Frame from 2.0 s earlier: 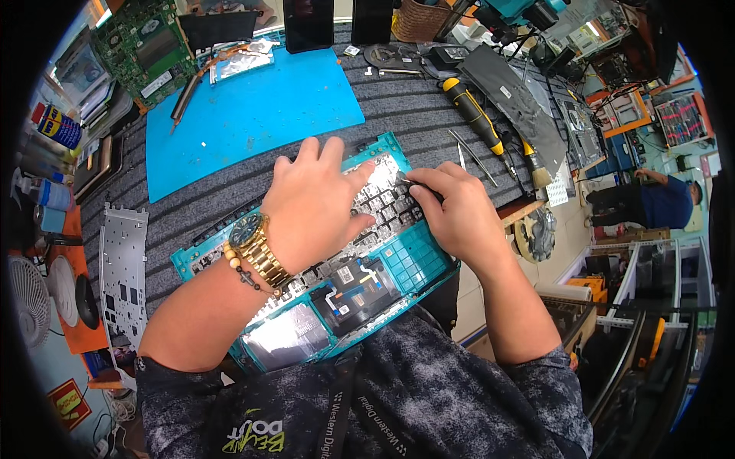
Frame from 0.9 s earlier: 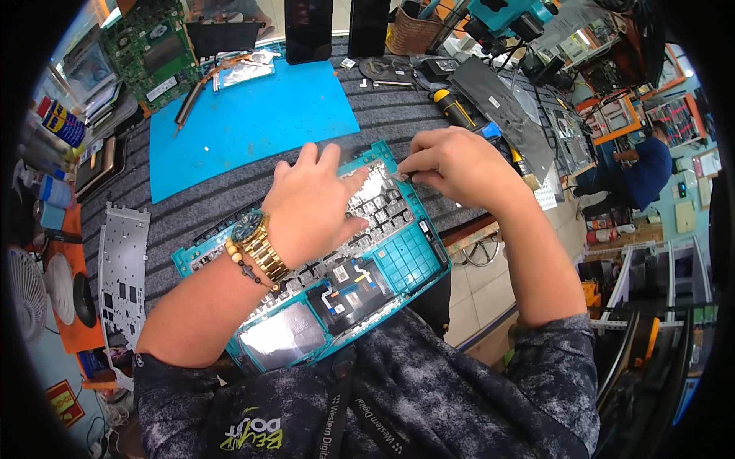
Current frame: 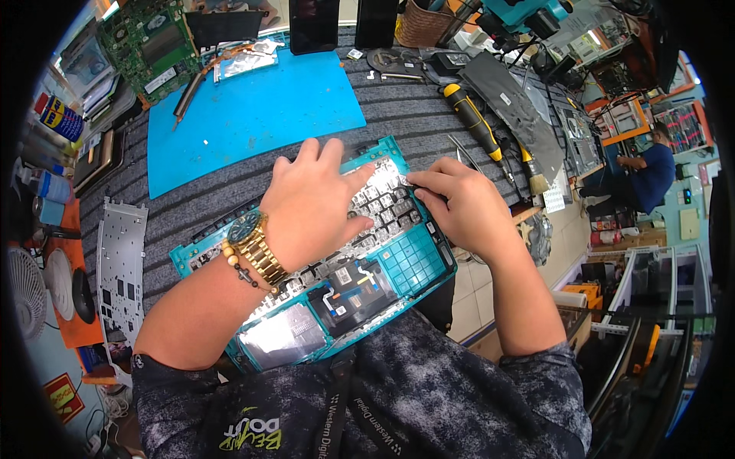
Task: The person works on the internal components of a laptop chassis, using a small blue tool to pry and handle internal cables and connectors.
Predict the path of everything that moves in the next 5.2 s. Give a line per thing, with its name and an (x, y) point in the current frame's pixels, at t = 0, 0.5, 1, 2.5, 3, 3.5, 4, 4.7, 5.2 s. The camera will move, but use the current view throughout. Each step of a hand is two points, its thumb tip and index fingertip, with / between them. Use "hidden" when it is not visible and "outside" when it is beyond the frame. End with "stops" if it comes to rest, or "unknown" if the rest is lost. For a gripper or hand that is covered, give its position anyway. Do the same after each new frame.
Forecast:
small blue-handled blade tool: (430, 190) (430, 190) (429, 190) (428, 191) (430, 187) (421, 197) (424, 206) (423, 207) (417, 209)
right hand: (421, 194)/(412, 179) (420, 193)/(413, 181) (421, 192)/(412, 177) (422, 194)/(410, 178) (423, 189)/(413, 174) (412, 201)/(399, 187) (418, 210)/(406, 194) (415, 214)/(403, 198) (412, 211)/(402, 198)

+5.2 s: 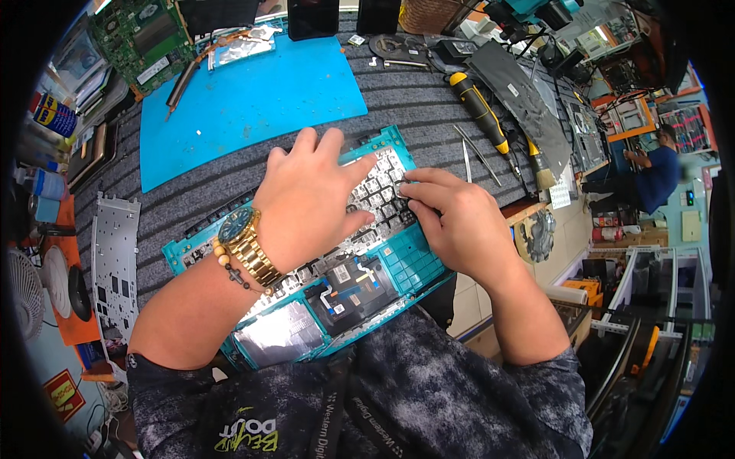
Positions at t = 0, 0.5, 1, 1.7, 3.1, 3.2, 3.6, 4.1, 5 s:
small blue-handled blade tool: (420, 202) (418, 206) (423, 199) (417, 203) (448, 161) (451, 157) (477, 173) (495, 158) (418, 173)
right hand: (415, 205)/(404, 191) (410, 206)/(402, 192) (418, 204)/(408, 189) (410, 206)/(403, 191) (438, 167)/(422, 151) (439, 163)/(420, 147) (484, 142)/(446, 122) (525, 124)/(495, 141) (411, 180)/(400, 163)

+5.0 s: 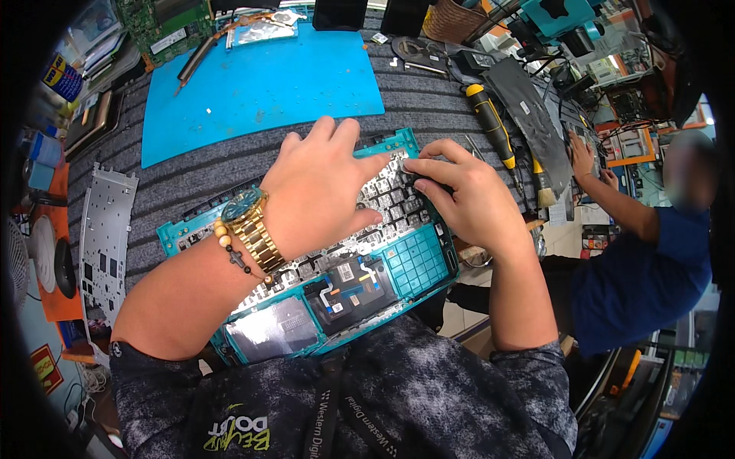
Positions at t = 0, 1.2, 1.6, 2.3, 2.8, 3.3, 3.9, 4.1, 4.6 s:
small blue-handled blade tool: (427, 179) (423, 174) (430, 164) (427, 191) (420, 195) (423, 201) (449, 160) (447, 164) (436, 184)
left hand: (370, 215)/(385, 156) (366, 216)/(384, 158) (368, 215)/(384, 157) (371, 216)/(385, 157) (369, 216)/(384, 158) (368, 214)/(384, 159) (366, 216)/(369, 139) (367, 217)/(363, 137) (367, 217)/(360, 138)
right hand: (419, 185)/(410, 166) (413, 177)/(408, 164) (426, 170)/(414, 157) (415, 196)/(405, 182) (412, 198)/(402, 182) (405, 196)/(399, 181) (418, 184)/(405, 174) (423, 187)/(408, 176) (431, 191)/(414, 173)

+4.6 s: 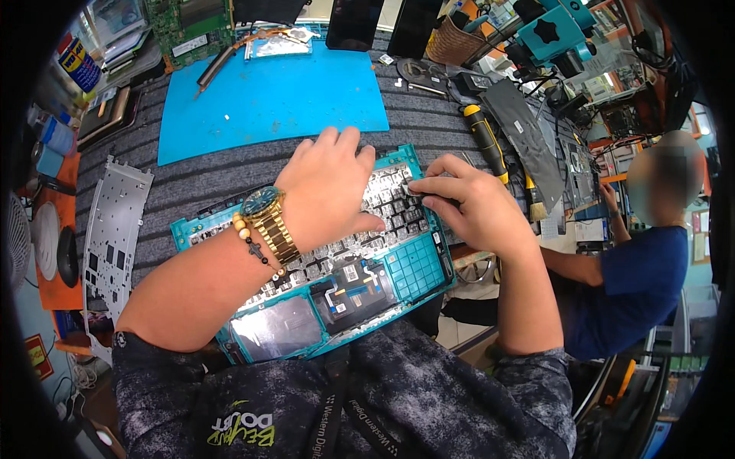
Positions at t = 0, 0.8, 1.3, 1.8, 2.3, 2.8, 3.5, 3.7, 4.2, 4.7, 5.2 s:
small blue-handled blade tool: (434, 196) (408, 195) (407, 198) (407, 205) (423, 171) (411, 183) (409, 195) (408, 197) (419, 182) (404, 209) (403, 209)
right hand: (430, 203)/(414, 186) (400, 199)/(389, 182) (399, 201)/(389, 184) (392, 200)/(386, 188) (406, 185)/(393, 177) (404, 191)/(392, 175) (393, 190)/(384, 178) (389, 190)/(383, 181) (405, 186)/(392, 173) (398, 214)/(386, 200) (395, 214)/(385, 201)

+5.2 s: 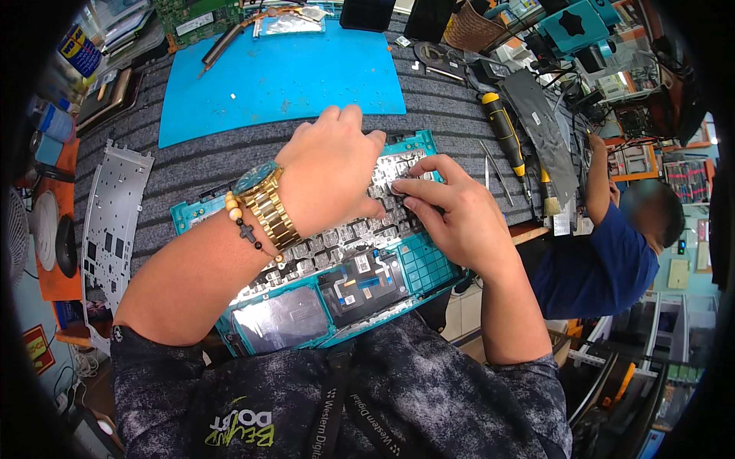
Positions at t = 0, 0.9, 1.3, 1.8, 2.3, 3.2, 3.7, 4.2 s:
small blue-handled blade tool: (418, 197) (442, 185) (434, 182) (427, 222) (433, 231) (438, 222) (419, 216) (418, 216)
right hand: (409, 202)/(399, 188) (412, 194)/(398, 186) (423, 193)/(408, 181) (422, 229)/(412, 215) (417, 230)/(408, 216) (430, 226)/(419, 212) (406, 221)/(399, 206) (405, 219)/(398, 206)

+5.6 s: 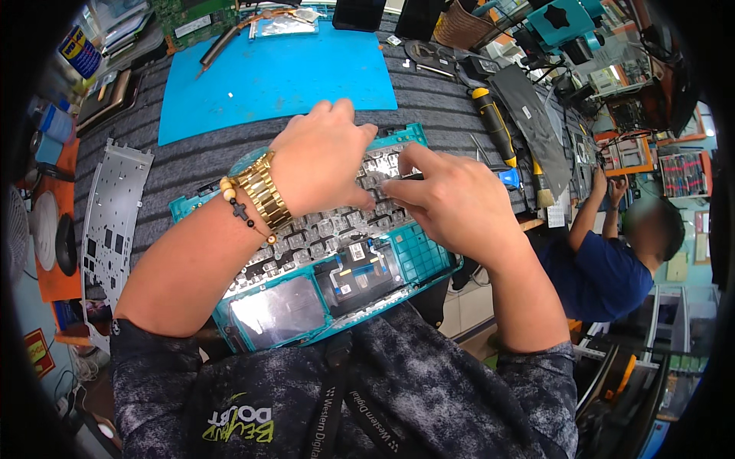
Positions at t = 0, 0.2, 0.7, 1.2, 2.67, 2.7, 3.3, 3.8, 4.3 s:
small blue-handled blade tool: (436, 180) (422, 190) (394, 197) (390, 199) (398, 176) (398, 176) (398, 183) (400, 166) (401, 166)
left hand: (360, 207)/(363, 130) (358, 206)/(363, 130) (328, 188)/(353, 132) (331, 178)/(345, 145) (331, 193)/(351, 138) (331, 192)/(352, 138) (329, 190)/(354, 142) (331, 191)/(352, 136) unknown
right hand: (408, 201)/(394, 192) (416, 200)/(400, 187) (379, 199)/(372, 188) (375, 199)/(368, 189) (386, 180)/(378, 169) (386, 180)/(378, 169) (380, 185)/(373, 175) (384, 167)/(375, 158) (388, 172)/(379, 159)

